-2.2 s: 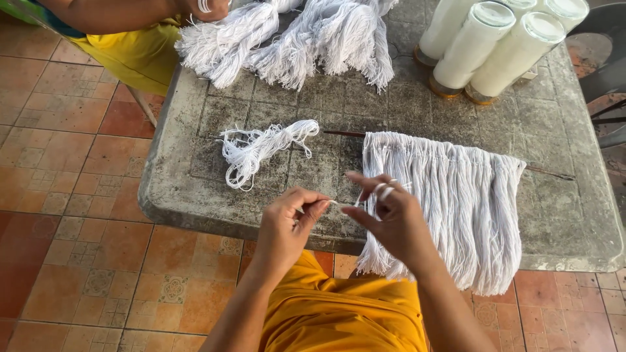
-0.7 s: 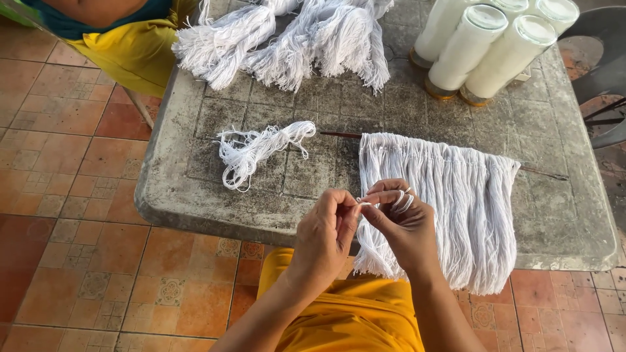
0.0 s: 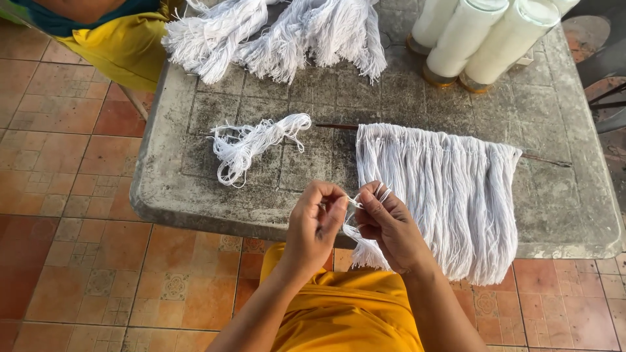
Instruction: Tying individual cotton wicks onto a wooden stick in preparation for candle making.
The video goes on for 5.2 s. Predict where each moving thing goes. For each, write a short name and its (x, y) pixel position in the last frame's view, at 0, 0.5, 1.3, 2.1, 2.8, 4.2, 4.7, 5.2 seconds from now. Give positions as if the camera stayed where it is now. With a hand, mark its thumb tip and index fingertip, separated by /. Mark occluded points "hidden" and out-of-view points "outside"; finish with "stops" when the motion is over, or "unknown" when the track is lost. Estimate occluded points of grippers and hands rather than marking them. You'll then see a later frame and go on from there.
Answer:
bunch of knotted white wicks: (383, 194) (387, 205) (392, 191) (389, 187) (358, 187) (334, 178) stops
left hand: (342, 202)/(346, 204) (325, 193)/(329, 197) (344, 196)/(344, 198) (369, 199)/(359, 200) (352, 210)/(351, 211) (277, 141)/(280, 137) stops
right hand: (366, 194)/(360, 203) (357, 204)/(354, 209) (352, 203)/(353, 201) (413, 177)/(374, 148) (366, 160)/(354, 138) (293, 142)/(298, 132) (296, 139)/(300, 130) (301, 142)/(304, 131)

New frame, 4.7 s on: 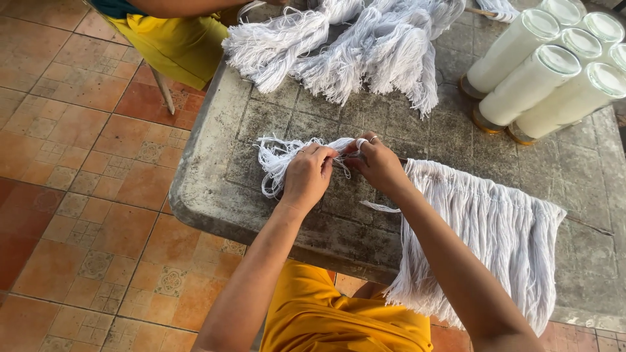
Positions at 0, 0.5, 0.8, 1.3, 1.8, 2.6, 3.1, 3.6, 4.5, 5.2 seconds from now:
bunch of knotted white wicks: (381, 207) (382, 208) (381, 207) (407, 202) (479, 206) (416, 255) (429, 253) (460, 221) (443, 236) (462, 245)
single white cotton wick: hidden hidden (358, 150) (354, 185) (394, 268) (356, 221) (348, 218) (398, 226) (394, 243) (386, 266)
left hand: (330, 162)/(334, 159) (330, 163)/(335, 159) (330, 163)/(334, 158) (331, 161)/(335, 156) (412, 220)/(427, 204) (325, 222)/(323, 218) (327, 216)/(320, 216) (379, 242)/(391, 240) (389, 258)/(393, 259) (421, 243)/(427, 242)
right hand: (347, 162)/(352, 153) (351, 166)/(356, 155) (352, 155)/(359, 148) (390, 215)/(383, 222) (439, 214)/(440, 206) (403, 224)/(379, 223) (354, 235)/(349, 220) (412, 212)/(417, 218) (396, 246)/(395, 238) (418, 242)/(422, 235)

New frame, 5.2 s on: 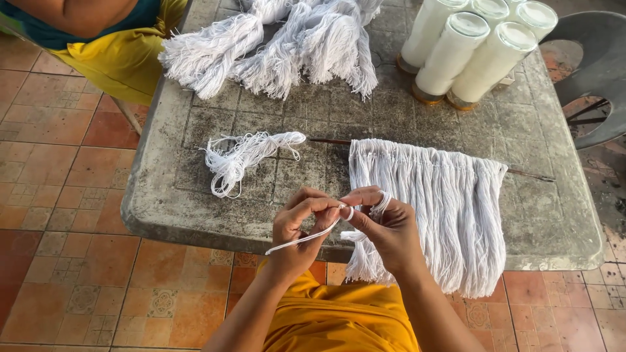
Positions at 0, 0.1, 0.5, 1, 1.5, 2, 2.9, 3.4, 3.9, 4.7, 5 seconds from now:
bunch of knotted white wicks: (379, 204) (385, 205) (392, 197) (352, 235) (348, 242) (358, 238) (368, 210) (378, 195) (352, 175) (351, 169) (350, 279)
single white cotton wick: (311, 236) (312, 236) (334, 219) (356, 206) (355, 207) (340, 206) hidden hidden hidden hidden hidden
single white cotton wick: hidden hidden hidden hidden hidden hidden hidden hidden hidden (305, 174) (331, 253)
left hand: (338, 208)/(342, 206) (337, 210)/(343, 204) (370, 258)/(376, 257) (350, 202)/(348, 204) (347, 207)/(346, 208) (325, 200)/(328, 210) (350, 203)/(354, 197) (369, 213)/(351, 184) (277, 162)/(279, 150) (284, 162)/(291, 154) (301, 173)/(311, 156)
right hand: (340, 209)/(345, 202) (343, 206)/(346, 198) (361, 197)/(363, 194) (353, 211)/(357, 212) (361, 202)/(356, 205) (357, 212)/(355, 214) (388, 190)/(353, 191) (397, 181)/(359, 164) (357, 141)/(351, 149) (331, 189)/(342, 197) (360, 237)/(371, 243)

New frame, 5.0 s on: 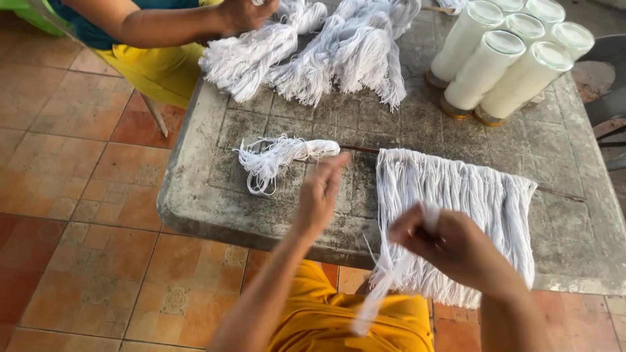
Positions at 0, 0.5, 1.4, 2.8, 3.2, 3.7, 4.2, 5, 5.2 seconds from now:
bunch of knotted white wicks: (389, 276) (434, 247) (396, 228) (443, 249) (381, 223) (402, 213) (420, 210) stops
single white cotton wick: (370, 249) (351, 202) (305, 199) (393, 191) (361, 210) (353, 226) (355, 216) (397, 209) (393, 219)
left hand: (335, 171)/(346, 154) (309, 197)/(313, 192) (284, 202)/(279, 205) (317, 195)/(318, 197) (357, 208)/(361, 205) (369, 233)/(366, 230) (382, 230)/(385, 226) (393, 215)/(393, 214) (387, 215)/(386, 216)
right hand: (400, 235)/(411, 241) (439, 190)/(440, 187) (317, 198)/(326, 199) (489, 182)/(483, 195) (369, 212)/(369, 209) (372, 234)/(368, 228) (387, 216)/(390, 217) (396, 215)/(396, 218) (401, 211)/(392, 218)

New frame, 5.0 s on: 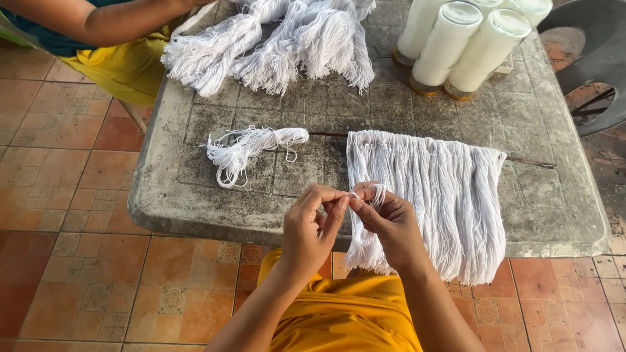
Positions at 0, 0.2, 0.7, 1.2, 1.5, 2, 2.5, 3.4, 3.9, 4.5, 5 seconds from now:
bunch of knotted white wicks: (378, 196) (375, 195) (360, 201) (371, 206) (367, 195) (344, 206) (347, 201) (346, 235) (326, 189) (313, 157) (341, 225)
single white cotton wick: (352, 196) (351, 205) (348, 201) (338, 201) (339, 203) hidden hidden hidden hidden hidden hidden
small loose bundle of white wicks: (249, 147) (249, 147) (249, 147) (249, 147) (249, 147) (249, 147) (249, 147) (249, 147) (247, 158) (244, 161) (241, 159)
left hand: (346, 201)/(346, 200) (342, 201)/(343, 203) (337, 194)/(341, 203) (321, 196)/(327, 201) (327, 200)/(330, 208) (328, 192)/(330, 186) (314, 205)/(319, 202) (290, 167)/(293, 180) (282, 162)/(287, 152) (282, 162)/(288, 153) (278, 159)/(281, 153)
right hand: (353, 202)/(354, 204) (358, 198)/(351, 205) (344, 207)/(341, 204) (350, 208)/(350, 214) (351, 202)/(339, 198) (329, 213)/(329, 221) (376, 167)/(339, 155) (458, 243)/(447, 223) unknown

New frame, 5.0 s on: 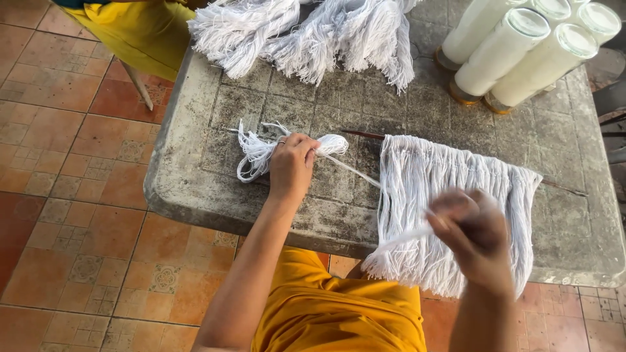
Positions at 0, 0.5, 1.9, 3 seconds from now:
bunch of knotted white wicks: (401, 241) (458, 242) (373, 163) (371, 166)
single white cotton wick: (354, 171) (429, 198) (325, 191) (331, 190)
left hand: (311, 153)/(316, 147) (367, 207)/(384, 192) (297, 211)/(289, 214) (313, 217)/(300, 215)
right hand: (431, 216)/(438, 216) (481, 197)/(478, 195) (355, 172)/(360, 172) (350, 185)/(358, 178)

